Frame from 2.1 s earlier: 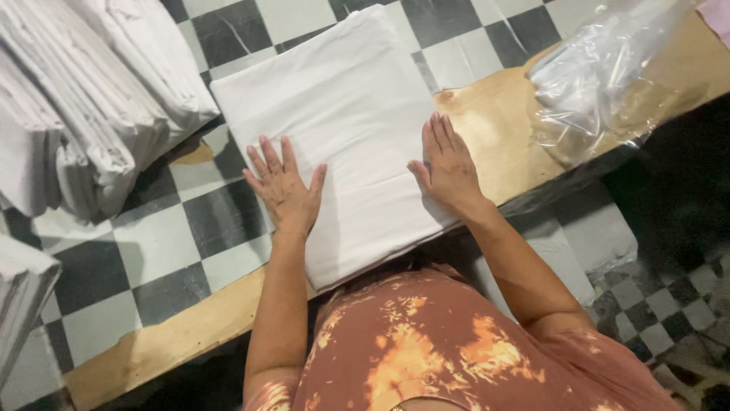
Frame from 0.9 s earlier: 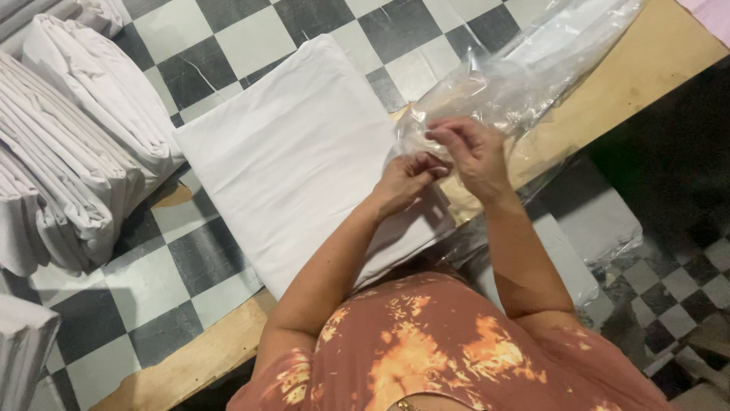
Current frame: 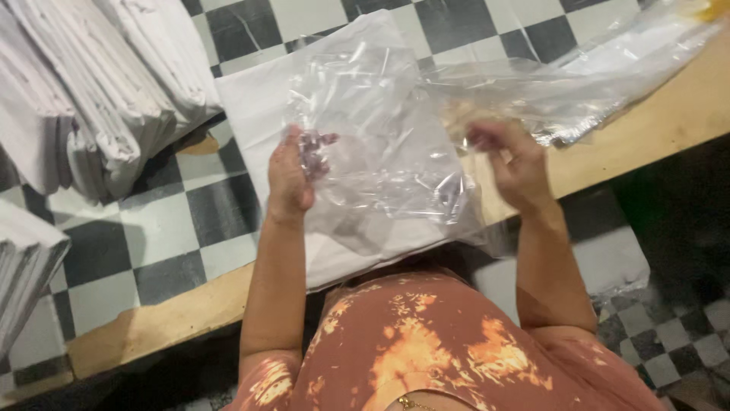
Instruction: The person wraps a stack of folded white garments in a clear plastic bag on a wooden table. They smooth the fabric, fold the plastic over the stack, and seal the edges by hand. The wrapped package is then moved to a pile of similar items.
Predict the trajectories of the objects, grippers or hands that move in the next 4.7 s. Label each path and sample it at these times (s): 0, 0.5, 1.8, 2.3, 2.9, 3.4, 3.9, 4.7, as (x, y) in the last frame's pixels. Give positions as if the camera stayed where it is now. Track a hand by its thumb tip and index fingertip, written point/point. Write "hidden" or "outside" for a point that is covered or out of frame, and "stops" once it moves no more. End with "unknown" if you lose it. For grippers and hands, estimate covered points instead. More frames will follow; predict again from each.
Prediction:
clear plastic bag: (382, 143) (337, 172) (341, 168) (350, 147) (333, 138) (351, 136) (354, 159) (366, 118)
bundle of clear plastic bags: (593, 80) (573, 100) (440, 170) stops
left hand: (291, 128)/(312, 139) (231, 180)/(204, 180) (214, 237)/(259, 229) (272, 220)/(277, 219) (308, 204)/(307, 208) (277, 194)/(291, 192) (208, 169)/(223, 171) (246, 150)/(233, 154)
right hand: (482, 142)/(470, 125) (537, 111)/(541, 105) (412, 73)/(413, 28) (360, 148)/(360, 98) (318, 201)/(321, 194) (367, 158)/(365, 160) (482, 129)/(488, 113) (455, 30)/(443, 29)

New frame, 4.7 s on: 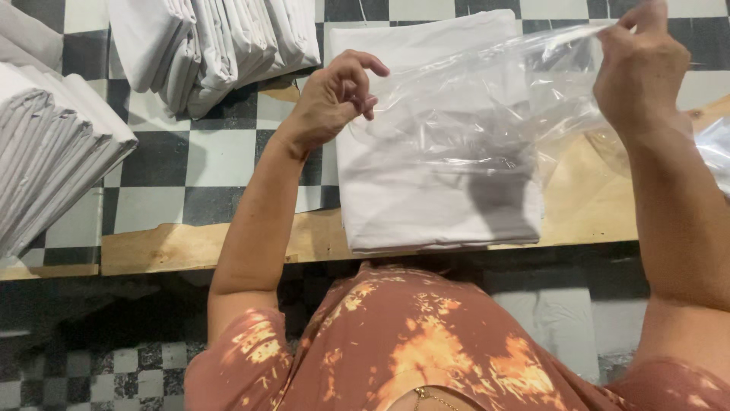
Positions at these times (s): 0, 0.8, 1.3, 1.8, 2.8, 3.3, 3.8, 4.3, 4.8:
stack of folded white linens: (436, 137) (436, 137) (436, 137) (445, 138) (441, 141) (439, 151) (441, 149) (446, 147) (448, 144)
clear plastic bag: (496, 103) (466, 57) outside outside (432, 5) (425, 18) (437, 8) (445, 9) (427, 11)
left hand: (373, 100)/(362, 99) (280, 9)/outside (311, 5)/outside (339, 54)/(339, 46) (329, 62)/(325, 62) (325, 78)/(323, 82) (339, 118)/(336, 118) (336, 96)/(350, 109) (330, 84)/(343, 79)

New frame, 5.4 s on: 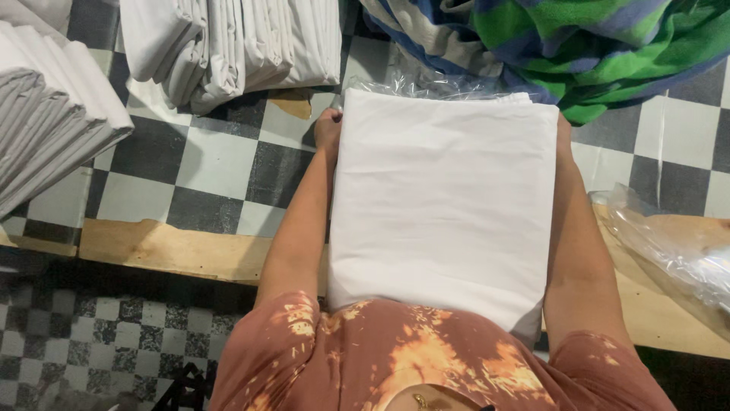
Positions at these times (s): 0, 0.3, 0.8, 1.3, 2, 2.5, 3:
stack of folded white linens: (441, 205) (443, 204) (437, 215) (438, 215) (436, 197) (436, 197) (433, 182)
clear plastic bag: (439, 83) (447, 83) (436, 86) (428, 83) (446, 35) (389, 19) (263, 104)
left hand: (353, 113)/(346, 116) (354, 115)/(352, 115) (354, 128)/(348, 131) (346, 119)/(343, 121) (294, 6)/outside outside (128, 95)/(101, 65)
right hand: (526, 114)/(529, 106) (514, 121)/(516, 113) (520, 152)/(523, 143) (506, 115)/(505, 109) (614, 15)/(622, 23) outside (424, 75)/(440, 74)

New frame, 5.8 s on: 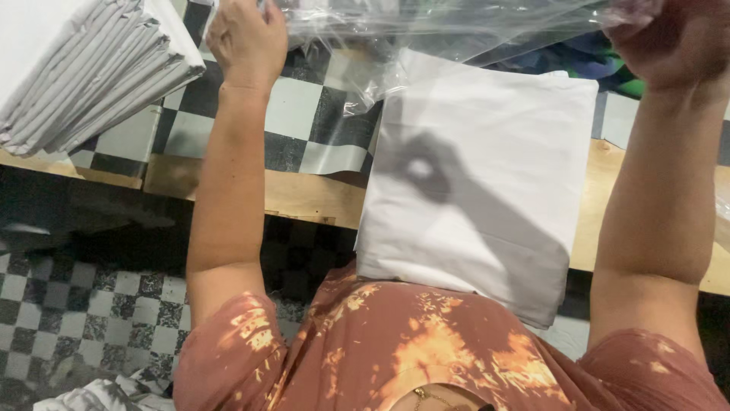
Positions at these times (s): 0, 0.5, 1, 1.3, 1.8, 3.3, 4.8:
clear plastic bag: (428, 32) (451, 42) (494, 36) (494, 23) outside (491, 58) (482, 45)
right hand: (635, 8)/outside (610, 37)/(610, 31) (602, 62)/(608, 51) (582, 95)/(587, 76) unknown

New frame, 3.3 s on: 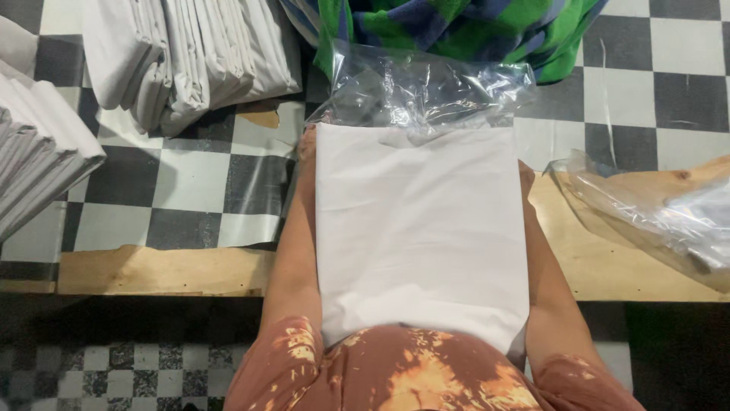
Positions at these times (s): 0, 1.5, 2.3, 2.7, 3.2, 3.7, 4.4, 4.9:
stack of folded white linens: (420, 232) (423, 214) (432, 219) (436, 227) (421, 220) (412, 230) stops
clear plastic bag: (422, 94) (408, 88) (409, 91) (391, 100) (396, 88) (381, 103) (383, 101) (389, 108)
left hand: (340, 136)/(337, 132) (329, 151)/(324, 151) (342, 117)/(343, 121) (360, 157)/(350, 154) (411, 104)/(416, 94) (459, 116)/(451, 115) (486, 136)/(480, 133) (494, 148)/(488, 144)
right hand: (499, 159)/(497, 159) (507, 130)/(507, 116) (349, 164)/(351, 133) (369, 163)/(370, 135) (487, 142)/(510, 114) (477, 142)/(477, 134) (477, 134)/(481, 133) (499, 156)/(489, 154)

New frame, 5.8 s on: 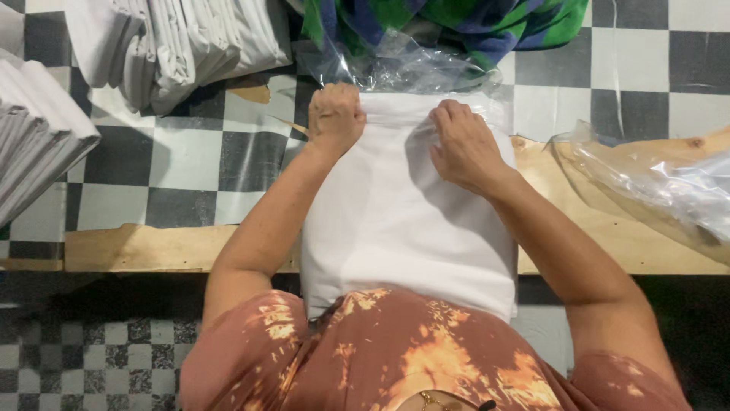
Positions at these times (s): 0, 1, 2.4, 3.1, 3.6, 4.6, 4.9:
clear plastic bag: (405, 74) (399, 86) (404, 77) (406, 70) (410, 105) (405, 96) (407, 92)
left hand: (361, 108)/(356, 102) (310, 136)/(311, 115) (308, 192)/(297, 164) (356, 98)/(354, 69) (333, 182)/(320, 147) (334, 156)/(320, 140) (340, 175)/(348, 171)
right hand: (439, 143)/(440, 118) (496, 133)/(504, 122) (537, 185)/(553, 161) (474, 100)/(477, 86) (511, 160)/(513, 150) (490, 166)/(481, 167) (489, 187)/(479, 185)

